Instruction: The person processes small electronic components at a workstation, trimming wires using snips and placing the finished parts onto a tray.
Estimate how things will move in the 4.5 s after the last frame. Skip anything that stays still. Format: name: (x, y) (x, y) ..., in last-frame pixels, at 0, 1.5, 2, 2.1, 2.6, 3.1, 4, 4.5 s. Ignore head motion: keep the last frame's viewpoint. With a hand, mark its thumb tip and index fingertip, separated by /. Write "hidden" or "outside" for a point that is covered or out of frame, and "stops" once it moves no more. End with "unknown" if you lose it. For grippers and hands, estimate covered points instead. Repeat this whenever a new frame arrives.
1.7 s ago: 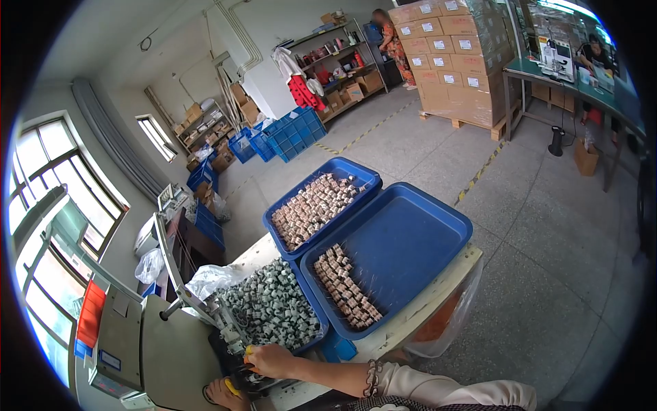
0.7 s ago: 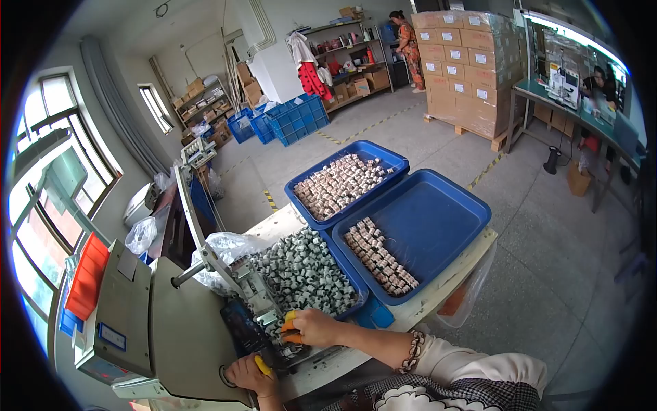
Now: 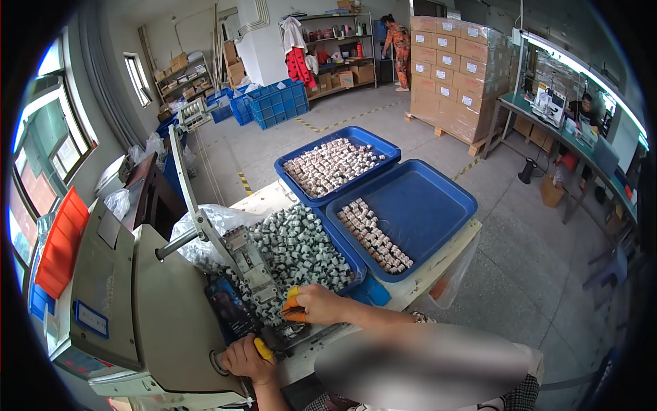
dark metal thread snips: (296, 310) (296, 307) (299, 306) (305, 301) (324, 297) (329, 313) (325, 322) (306, 298)
green winding spindle with metal chuck: (257, 352) (258, 349) (260, 348) (260, 346) (262, 335) (263, 337) stops
left hand: (265, 339)/(250, 337) (261, 338)/(255, 335) (264, 335)/(256, 332) (267, 336)/(259, 329) (266, 329)/(261, 323) (269, 331)/(265, 326) (270, 334)/(265, 322) (266, 338)/(261, 323)
right hand: (288, 318)/(286, 308) (288, 316)/(287, 307) (291, 315)/(289, 308) (296, 311)/(294, 305) (308, 311)/(303, 306) (311, 327)/(308, 320) (311, 332)/(308, 323) (295, 313)/(292, 305)

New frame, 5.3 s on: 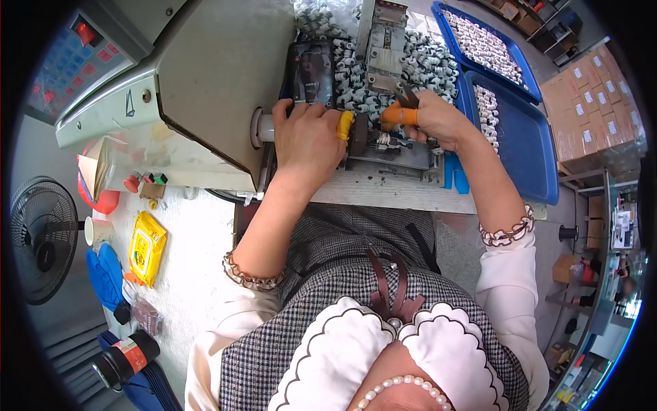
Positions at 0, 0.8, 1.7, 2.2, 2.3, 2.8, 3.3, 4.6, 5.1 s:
dark metal thread snips: (412, 106) (418, 147) (401, 155) (412, 132) (408, 136) (392, 151) (446, 144) hidden (450, 138)
left hand: (330, 129)/(334, 118) (327, 135)/(338, 121) (339, 124)/(337, 122) (350, 126)/(352, 116) (376, 143)/(385, 125) (357, 154)/(376, 145) (371, 142)/(378, 135) (326, 147)/(330, 112) (338, 145)/(341, 112)
right hand: (386, 114)/(386, 121) (414, 144)/(407, 134) (394, 159)/(401, 132) (403, 143)/(404, 121) (414, 131)/(412, 122) (395, 152)/(391, 132) (419, 132)/(417, 125) (457, 139)/(462, 132) (430, 142)/(427, 128)

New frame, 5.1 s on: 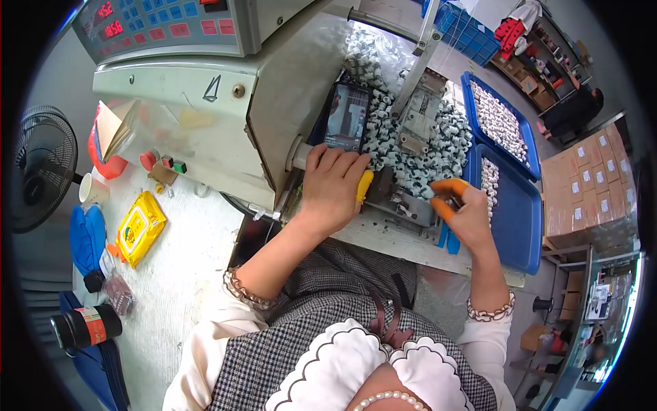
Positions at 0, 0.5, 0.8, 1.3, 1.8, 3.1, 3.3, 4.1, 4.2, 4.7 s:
dark metal thread snips: (452, 200) (424, 204) (416, 193) (437, 178) (425, 170) (435, 171) (440, 172) (418, 167) (427, 178) (414, 205)
small white coil bobbin: (430, 193) (404, 191) (394, 191) stops
left hand: (355, 185)/(366, 157) (345, 181)/(357, 154) (339, 178)/(349, 160) (390, 202)/(404, 191) (348, 170)/(361, 153) (351, 174)/(364, 163) (347, 169)/(357, 161) (348, 181)/(365, 169) (347, 178)/(363, 167) (352, 171)/(369, 155)
right hand: (434, 201)/(434, 188) (407, 200)/(408, 186) (401, 194)/(401, 185) (422, 176)/(422, 158) (408, 169)/(407, 163) (408, 174)/(408, 169) (416, 169)/(414, 173) (400, 157)/(392, 168) (418, 151)/(399, 168) (403, 213)/(411, 193)

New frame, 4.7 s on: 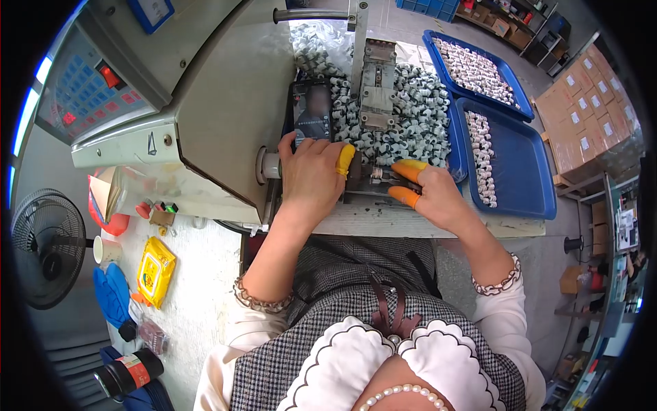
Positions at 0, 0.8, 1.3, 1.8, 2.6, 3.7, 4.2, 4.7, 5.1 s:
dark metal thread snips: (402, 182) (402, 182) (402, 182) (426, 181) (478, 178) (501, 151) (498, 152) (453, 157) (451, 155)
small white coil bobbin: (377, 175) hidden hidden hidden (404, 162) (486, 153) (487, 151) hidden hidden
left hand: (329, 166)/(341, 145) (371, 182)/(386, 169) (368, 182)/(382, 172) (370, 182)/(382, 173) (397, 172)/(397, 165) (307, 170)/(314, 153) (318, 172)/(320, 152) (320, 172)/(325, 151) (324, 169)/(325, 151)
right hand: (392, 193)/(398, 170) (391, 152)/(390, 154) (403, 208)/(399, 185) (400, 137)/(393, 149) (444, 159)/(439, 159) (489, 155)/(490, 152) (491, 155)/(491, 145) (447, 168)/(447, 162) (436, 163)/(432, 153)

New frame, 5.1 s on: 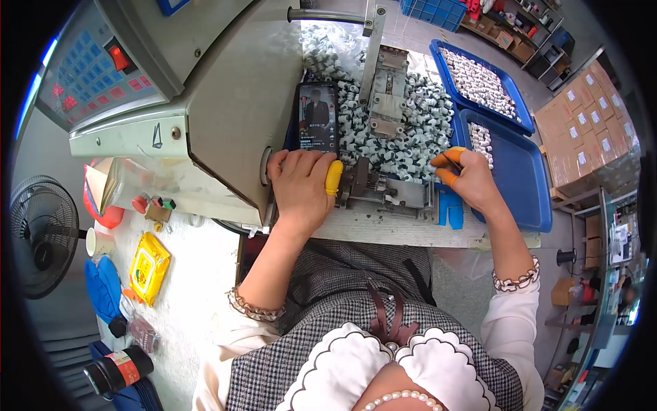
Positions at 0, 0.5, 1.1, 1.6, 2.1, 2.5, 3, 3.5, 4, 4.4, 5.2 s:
dark metal thread snips: (454, 165) (408, 172) (418, 155) (422, 145) (427, 135) (432, 132) (432, 133) (446, 170) (415, 202) (409, 204) (417, 165)
small white coil bobbin: (431, 169) (382, 182) stops
left hand: (328, 174)/(330, 155) (329, 178)/(334, 155) (381, 193)/(389, 179) (343, 189)/(349, 167) (385, 143)/(391, 130) (386, 138)/(392, 126) (387, 141)/(395, 131) (333, 157)/(343, 140) (334, 170)/(340, 159) (334, 165)/(337, 163) (333, 173)/(344, 158)
right hand: (439, 173)/(435, 163) (394, 183)/(387, 170) (404, 152)/(401, 137) (392, 150)/(386, 140) (399, 135)/(397, 130) (402, 131)/(400, 126) (404, 130)/(400, 127) (418, 167)/(414, 162) (391, 197)/(391, 188) (387, 200)/(388, 190) (392, 169)/(392, 162)

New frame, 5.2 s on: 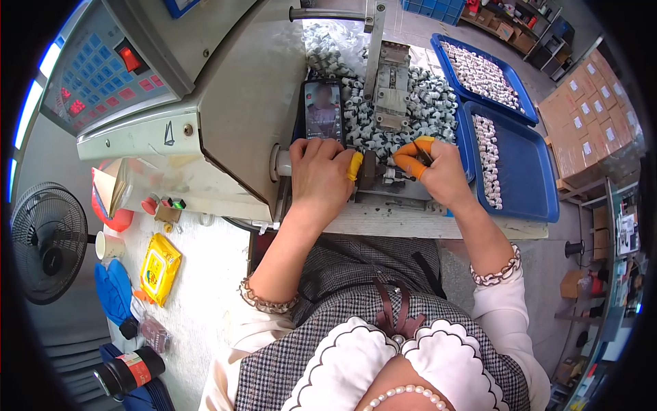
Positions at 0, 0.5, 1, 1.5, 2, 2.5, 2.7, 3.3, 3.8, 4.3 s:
dark metal thread snips: (423, 157) (423, 144) (405, 145) (429, 163) (413, 179) (407, 184) (424, 168) (418, 187) (473, 175) (458, 182)
small white coil bobbin: (389, 176) (389, 176) (389, 176) (389, 176) (389, 176) (389, 176) (392, 174) (402, 168) (411, 163) (438, 172)
left hand: (341, 168)/(352, 153) (343, 168)/(348, 156) (343, 164)/(346, 161) (341, 170)/(351, 156) (341, 164)/(347, 157) (353, 160)/(356, 155) (384, 181)/(395, 166) (383, 182)/(397, 172) (404, 178)/(410, 167) (375, 172)/(374, 160)
right hand: (399, 162)/(399, 155) (399, 147)/(396, 154) (381, 157)/(381, 159) (414, 138)/(398, 149) (406, 189)/(409, 172) (402, 188)/(406, 165) (413, 167)/(411, 160) (414, 194)/(405, 170) (450, 162)/(443, 154) (444, 180)/(447, 161)

